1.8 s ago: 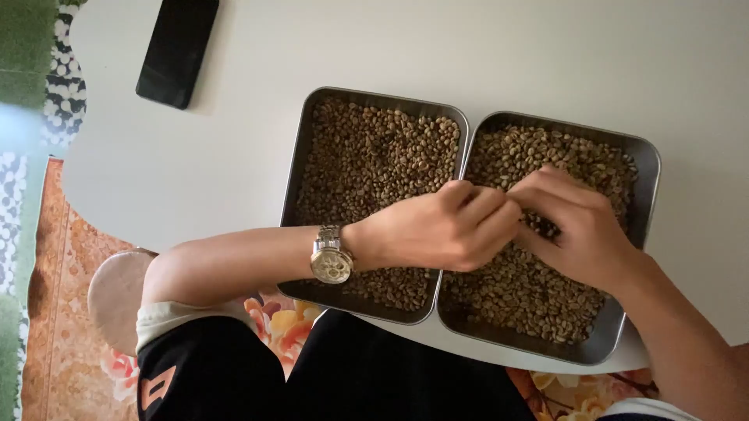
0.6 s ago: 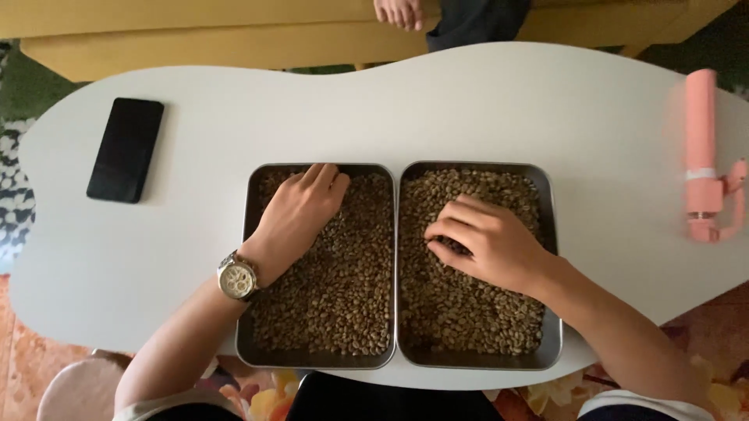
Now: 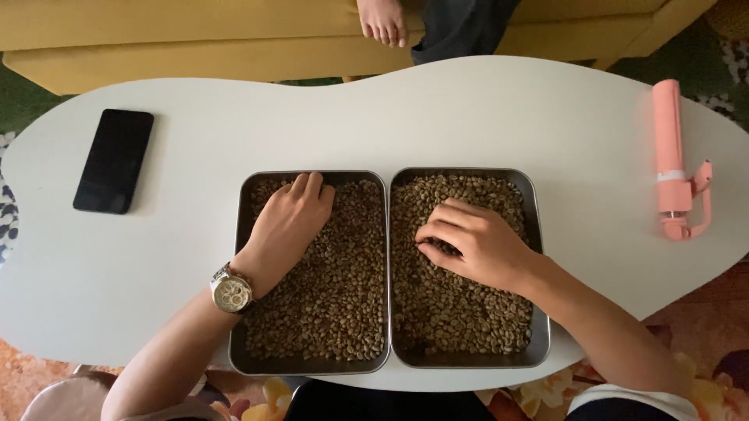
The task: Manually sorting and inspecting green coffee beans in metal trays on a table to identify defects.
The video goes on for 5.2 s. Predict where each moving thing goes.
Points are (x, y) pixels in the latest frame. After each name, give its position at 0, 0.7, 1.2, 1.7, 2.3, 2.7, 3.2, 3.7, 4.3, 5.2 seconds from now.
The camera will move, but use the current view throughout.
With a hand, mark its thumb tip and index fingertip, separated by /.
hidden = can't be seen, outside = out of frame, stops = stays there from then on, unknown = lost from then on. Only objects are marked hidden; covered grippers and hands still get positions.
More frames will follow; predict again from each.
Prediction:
left hand: (299, 201)/(317, 193) (425, 239)/(422, 238) (424, 242)/(435, 232) (427, 242)/(424, 245) (256, 183)/(273, 171) (275, 186)/(289, 174) (280, 187)/(287, 180) (298, 176)/(304, 175) (371, 198)/(387, 200) (313, 197)/(323, 186)
right hand: (422, 241)/(425, 242) (421, 236)/(420, 227) (427, 232)/(425, 229) (443, 252)/(424, 228) (474, 225)/(470, 212) (435, 213)/(433, 207) (433, 221)/(432, 218) (433, 222)/(432, 219) (432, 215)/(431, 211) (423, 240)/(413, 218)

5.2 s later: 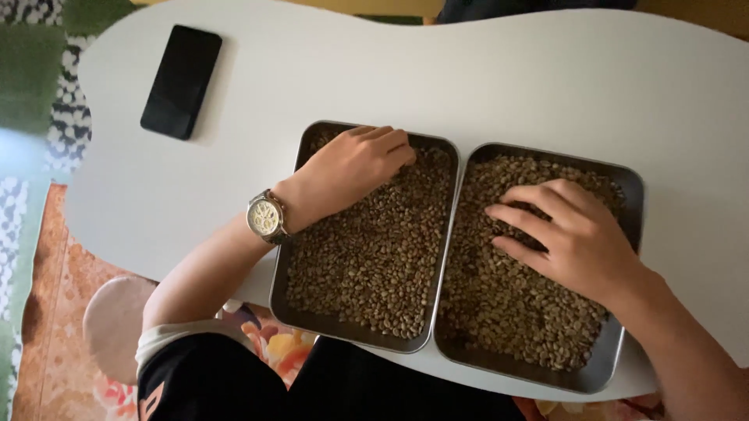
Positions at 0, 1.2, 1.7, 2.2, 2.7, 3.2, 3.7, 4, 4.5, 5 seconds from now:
green coffee bean: hidden hidden (471, 184) (477, 186) (477, 199) hidden hidden hidden hidden hidden
left hand: (388, 164)/(401, 155) (383, 162)/(399, 159) (447, 175)/(453, 172) (456, 186)/(465, 178) (475, 201)/(463, 184) (394, 196)/(396, 168) (390, 179)/(401, 164) (401, 170)/(409, 160) (412, 178)/(407, 167) (393, 159)/(394, 156)
right hand: (498, 233)/(493, 207) (507, 220)/(512, 209) (468, 186)/(475, 185) (480, 191)/(474, 177) (474, 197)/(478, 205) (480, 215)/(487, 216) (482, 215)/(490, 216) stops

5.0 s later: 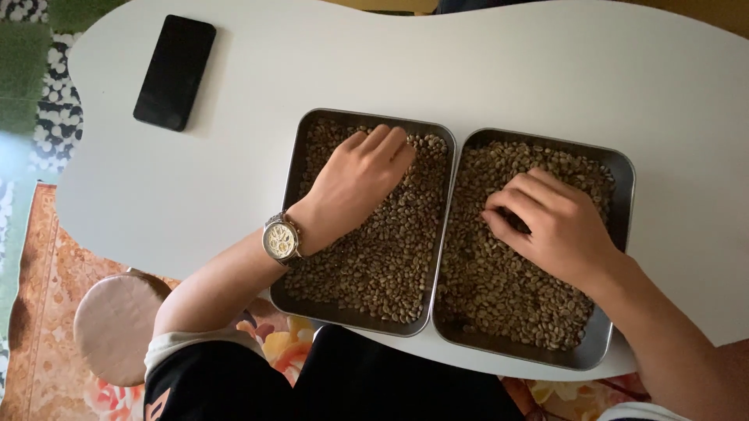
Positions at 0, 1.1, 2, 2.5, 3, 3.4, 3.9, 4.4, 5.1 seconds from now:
left hand: (396, 155)/(398, 152) (396, 166)/(411, 161) (509, 214)/(506, 210) (511, 220)/(499, 216) (500, 221)/(485, 204) (407, 232)/(413, 198) (405, 190)/(406, 180) (417, 199)/(402, 187) (388, 186)/(403, 181)
right hand: (487, 206)/(496, 205) (489, 208)/(494, 208) (499, 205)/(517, 192) (514, 196)/(513, 190) (514, 196)/(505, 196) (504, 200)/(502, 197) (458, 219)/(461, 202) (439, 212)/(445, 198) (429, 202)/(427, 194)

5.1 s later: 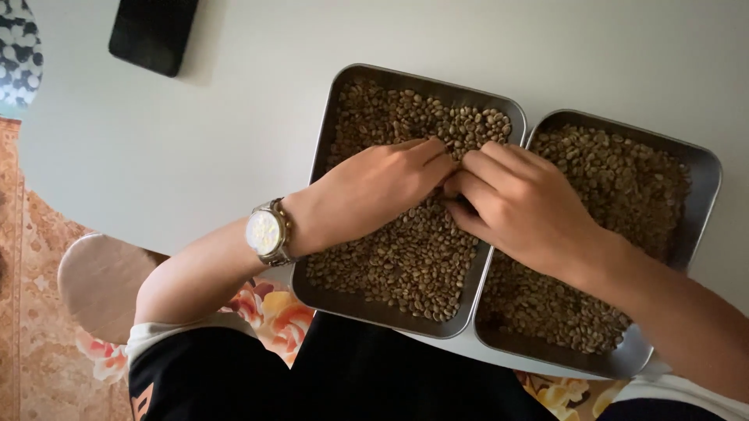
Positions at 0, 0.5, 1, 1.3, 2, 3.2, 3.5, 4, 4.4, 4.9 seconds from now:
green coffee bean: (444, 194) (520, 207) (520, 208) hidden hidden hidden hidden hidden hidden hidden
left hand: (415, 172)/(433, 167) (408, 178)/(435, 172) (432, 188)/(432, 174) (418, 182)/(432, 180) (425, 184)/(438, 186) (490, 204)/(499, 191) (466, 143)/(477, 135) (453, 157)/(458, 149) (451, 167)/(457, 154) (490, 182)/(495, 174)
right hand: (460, 193)/(459, 183) (531, 202)/(538, 198) (528, 206)/(535, 204) (512, 214)/(514, 207) (514, 214)/(518, 212) (512, 194)/(521, 191) (525, 185)/(529, 181) (535, 176)/(534, 178) (536, 181)/(534, 183) (530, 184)/(529, 183)

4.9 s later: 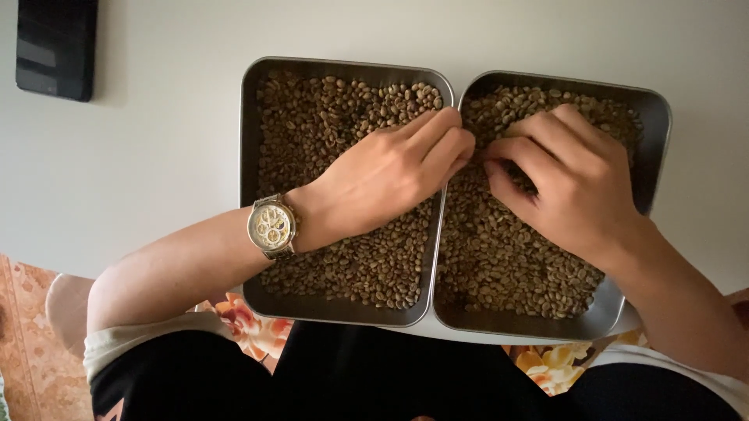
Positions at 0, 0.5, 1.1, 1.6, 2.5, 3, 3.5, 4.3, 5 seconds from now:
left hand: (455, 154)/(459, 145) (420, 145)/(426, 135) (417, 152)/(422, 140) (427, 150)/(423, 140) (434, 158)/(437, 134) (443, 171)/(435, 153) (433, 174)/(447, 140) (436, 158)/(449, 126) (465, 174)/(460, 166)
right hand: (495, 153)/(494, 152) (497, 151)/(498, 152) (495, 152)/(497, 152) (495, 153)/(496, 152) (494, 174)/(502, 168) (486, 191)/(492, 179) (478, 201)/(486, 185) (482, 183)/(489, 166) (475, 173)/(481, 171)

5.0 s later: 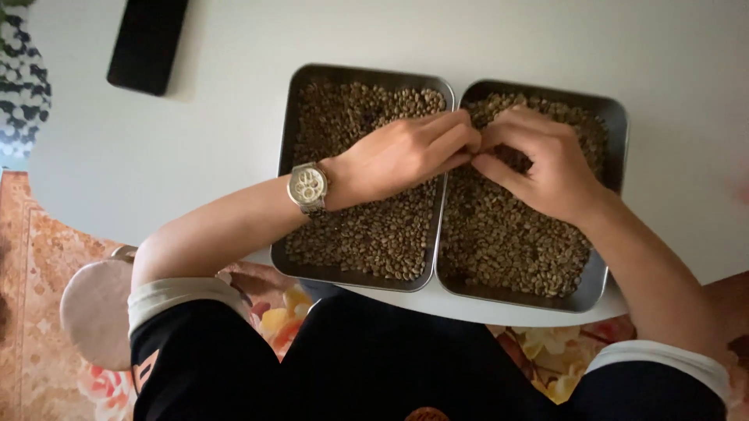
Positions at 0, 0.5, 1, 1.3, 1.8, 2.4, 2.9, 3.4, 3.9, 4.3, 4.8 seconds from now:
green coffee bean: hidden hidden hidden (470, 135) (469, 147) (475, 152) (481, 146) hidden hidden hidden hidden
left hand: (467, 148)/(463, 141) (409, 111)/(428, 96) (417, 116)/(428, 106) (457, 131)/(463, 120) (456, 143)/(459, 130) (465, 142)/(464, 132) (427, 137)/(430, 125) (434, 135)/(432, 125) (467, 141)/(467, 133) (457, 142)/(451, 138) (380, 182)/(391, 177)
right hand: (474, 151)/(478, 151) (483, 140)/(486, 134) (482, 146)/(486, 144) (482, 146)/(490, 137) (482, 137)/(490, 140) (475, 161)/(483, 146) (490, 140)/(491, 137) (485, 144)/(488, 144) (477, 161)/(483, 151) (483, 151)/(485, 148) (483, 149)/(484, 148)

